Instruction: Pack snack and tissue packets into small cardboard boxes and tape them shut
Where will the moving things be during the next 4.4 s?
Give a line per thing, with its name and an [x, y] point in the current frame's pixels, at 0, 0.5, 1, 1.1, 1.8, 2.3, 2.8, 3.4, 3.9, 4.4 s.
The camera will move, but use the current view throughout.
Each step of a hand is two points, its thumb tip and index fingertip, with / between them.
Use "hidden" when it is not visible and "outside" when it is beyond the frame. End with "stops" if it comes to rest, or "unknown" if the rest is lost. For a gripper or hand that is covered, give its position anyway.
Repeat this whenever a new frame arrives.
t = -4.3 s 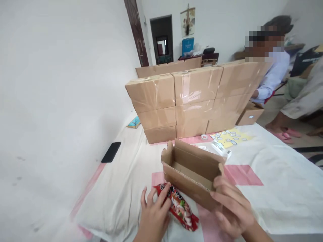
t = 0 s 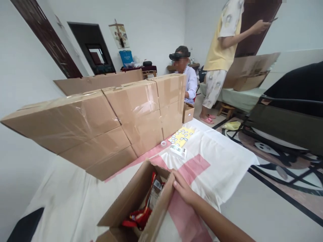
small brown cardboard box: [139, 205] [143, 219] [143, 212] [144, 212] [143, 201] [143, 200] [143, 203] [141, 202] [140, 199] [139, 198]
right hand: [174, 181]/[164, 171] [174, 198]/[165, 191] [166, 186]/[158, 174] [167, 185]/[160, 177] [181, 143]/[181, 147] [177, 151]/[180, 149] [178, 150]/[180, 148] [180, 148]/[179, 146] [186, 149]/[186, 148] [178, 146]/[182, 150]

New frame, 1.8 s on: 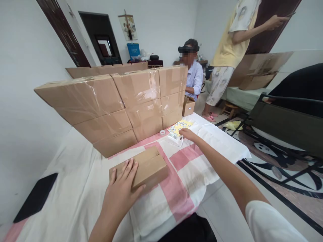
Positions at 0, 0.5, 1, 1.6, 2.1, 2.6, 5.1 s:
small brown cardboard box: [140, 171] [140, 171] [140, 172] [138, 170] [138, 168] [137, 167] [126, 170]
left hand: [140, 181]/[137, 162] [140, 182]/[137, 163] [141, 183]/[137, 165] [142, 184]/[136, 164] [143, 182]/[137, 161] [143, 179]/[137, 159] [141, 182]/[129, 162]
right hand: [179, 131]/[178, 135] [175, 139]/[178, 137] [175, 138]/[177, 137] [177, 136]/[177, 134] [183, 137]/[183, 137] [176, 135]/[179, 138] [175, 137]/[177, 138]

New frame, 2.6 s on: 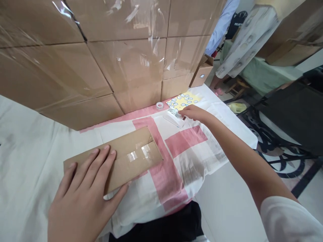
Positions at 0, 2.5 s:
small brown cardboard box: [115, 162] [97, 162]
left hand: [124, 180]/[114, 151] [122, 178]/[101, 151]

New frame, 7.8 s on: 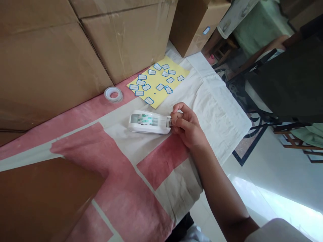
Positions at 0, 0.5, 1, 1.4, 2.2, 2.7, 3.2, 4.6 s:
strip of clear tape: [170, 122] [171, 121] [176, 129] hidden hidden hidden hidden hidden

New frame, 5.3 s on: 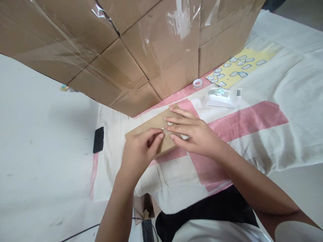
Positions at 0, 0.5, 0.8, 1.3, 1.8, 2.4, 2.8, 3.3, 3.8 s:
small brown cardboard box: [154, 132] [151, 136] [151, 136] [146, 138] [149, 145] [152, 142] [152, 142] stops
strip of clear tape: [164, 130] [161, 131] [161, 131] [155, 137] stops
left hand: [163, 137]/[162, 135] [167, 150]/[163, 133] [166, 149]/[163, 132] [174, 145]/[163, 131] [161, 151]/[159, 139] [162, 151]/[159, 137] [162, 151]/[158, 137] [162, 151]/[159, 137] [159, 152]/[156, 137]
right hand: [171, 135]/[162, 133] [171, 136]/[161, 130] [170, 135]/[161, 130] [170, 135]/[160, 130] [181, 146]/[171, 139] [244, 72]/[237, 70] [228, 77]/[233, 76] [223, 83]/[220, 85] [225, 76]/[223, 81]

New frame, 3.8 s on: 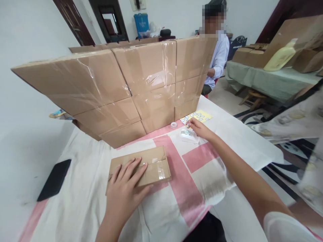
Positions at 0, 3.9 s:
small blue-edged white label: [188, 125] [162, 167]
left hand: [146, 181]/[145, 165] [136, 186]/[138, 166]
right hand: [189, 125]/[188, 127] [190, 148]/[186, 141]

